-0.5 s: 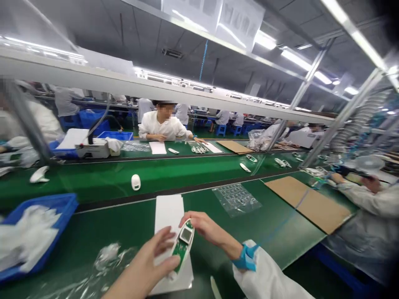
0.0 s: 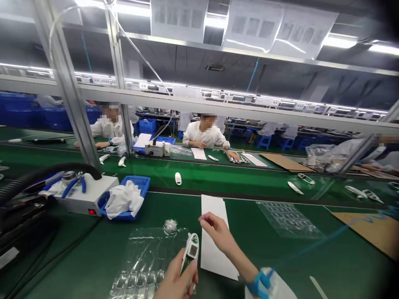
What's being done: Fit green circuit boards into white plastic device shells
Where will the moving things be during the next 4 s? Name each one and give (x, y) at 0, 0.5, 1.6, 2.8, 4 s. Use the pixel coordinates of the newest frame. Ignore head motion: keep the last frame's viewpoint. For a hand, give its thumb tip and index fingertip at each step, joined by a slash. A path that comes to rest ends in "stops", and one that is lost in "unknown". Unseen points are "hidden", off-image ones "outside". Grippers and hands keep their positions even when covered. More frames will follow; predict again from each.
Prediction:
white device shell with green circuit board: (190, 256) hidden outside outside outside
white front cover with buttons: (178, 178) (179, 177) outside outside outside
right hand: (199, 219)/(197, 222) (167, 183)/(170, 180) outside (162, 264)/(163, 274) (142, 283)/outside

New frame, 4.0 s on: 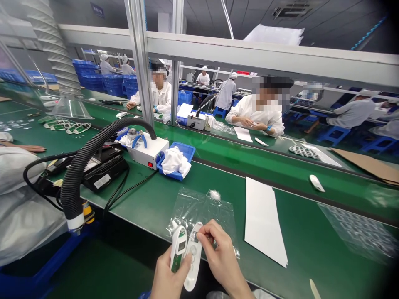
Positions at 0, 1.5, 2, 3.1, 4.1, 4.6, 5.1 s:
white device shell with green circuit board: (178, 248) (53, 265) (46, 275) (60, 295) (106, 263) (182, 250) (249, 239)
white front cover with buttons: (193, 256) (52, 258) (42, 269) (90, 284) (102, 262) (189, 253) (269, 244)
left hand: (193, 251)/(191, 252) (64, 247)/(87, 251) (61, 255)/(85, 258) (78, 264)/(103, 259) (123, 255)/(133, 242) unknown
right hand: (201, 231)/(202, 243) (89, 228)/(85, 247) (86, 235)/(82, 253) (130, 253)/(110, 281) (120, 279)/(121, 259) unknown

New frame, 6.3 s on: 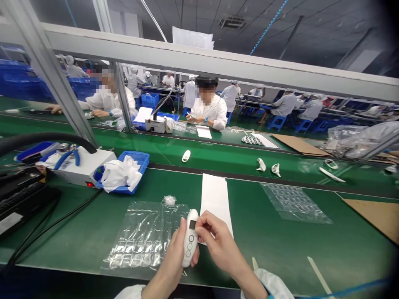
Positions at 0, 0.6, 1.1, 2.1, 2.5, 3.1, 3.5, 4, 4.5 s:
white device shell with green circuit board: (189, 238) (172, 242) (170, 234) (202, 136) stops
white front cover with buttons: (191, 238) (173, 242) (172, 234) (201, 135) stops
white front cover with buttons: (186, 155) (186, 155) (186, 155) (164, 148) (163, 149) (166, 153) (186, 177) (183, 182) (183, 182)
white device shell with green circuit board: (261, 164) (261, 164) (261, 164) (261, 164) (227, 146) (237, 169) (238, 181) (156, 243) (123, 253)
white device shell with green circuit board: (276, 169) (276, 169) (276, 169) (250, 166) (238, 167) (243, 184) (250, 197) stops
left hand: (185, 217)/(197, 246) (178, 220)/(192, 243) (187, 222)/(190, 240) (166, 153)/(163, 150) (167, 156)/(165, 154) (168, 157)/(166, 154) (189, 180)/(190, 175) (166, 223)/(177, 232) (143, 236)/(155, 241)
right hand: (197, 227)/(198, 235) (188, 221)/(189, 229) (186, 219)/(191, 219) (252, 161)/(248, 158) (242, 161)/(238, 164) (246, 189)/(247, 193) (237, 201)/(235, 204) (180, 228)/(177, 226) (159, 240)/(153, 251)

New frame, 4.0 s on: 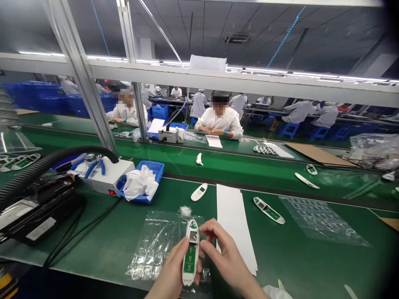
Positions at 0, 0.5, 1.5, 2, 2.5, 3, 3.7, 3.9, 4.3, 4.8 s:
white front cover with buttons: (199, 192) (199, 192) (199, 192) (199, 192) (199, 192) (198, 195) (149, 291) (150, 293) (156, 297) outside
white device shell with green circuit board: (191, 252) (167, 259) (155, 254) (157, 262) (138, 273) (123, 285) (127, 297) (129, 298) outside outside
left hand: (189, 234)/(198, 245) (167, 247)/(176, 253) (155, 256)/(160, 245) (155, 256)/(163, 253) (131, 265)/(146, 274) (127, 275)/(135, 274) (149, 289)/(145, 292) (149, 290)/(146, 291) (152, 295)/(151, 295) (150, 297)/(150, 296)
right hand: (203, 240)/(200, 238) (183, 251)/(178, 262) (165, 256)/(161, 266) (175, 247)/(176, 255) (186, 212)/(186, 216) (199, 183)/(199, 184) (176, 252)/(175, 260) (176, 254)/(176, 265) (163, 264)/(163, 276) (158, 273)/(165, 274)

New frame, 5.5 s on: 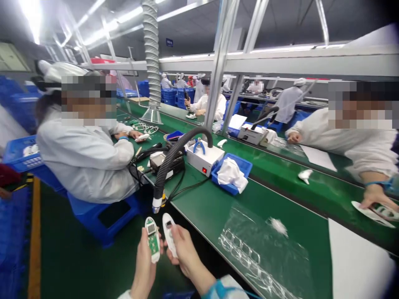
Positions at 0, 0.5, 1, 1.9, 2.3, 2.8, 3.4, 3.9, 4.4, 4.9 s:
white front cover with buttons: (170, 234) (158, 228) (160, 241) (217, 272) (239, 272) (315, 295) outside outside outside outside
white device shell with green circuit board: (152, 239) (150, 230) (149, 242) (196, 260) (216, 264) (270, 278) (346, 298) (350, 292) outside outside
left hand: (148, 226)/(160, 231) (145, 217)/(156, 229) (144, 227)/(156, 236) (205, 256)/(202, 244) (226, 264)/(221, 251) unknown
right hand: (172, 220)/(165, 231) (166, 212)/(159, 230) (170, 224)/(160, 242) (211, 275)/(203, 252) (222, 278)/(212, 258) unknown

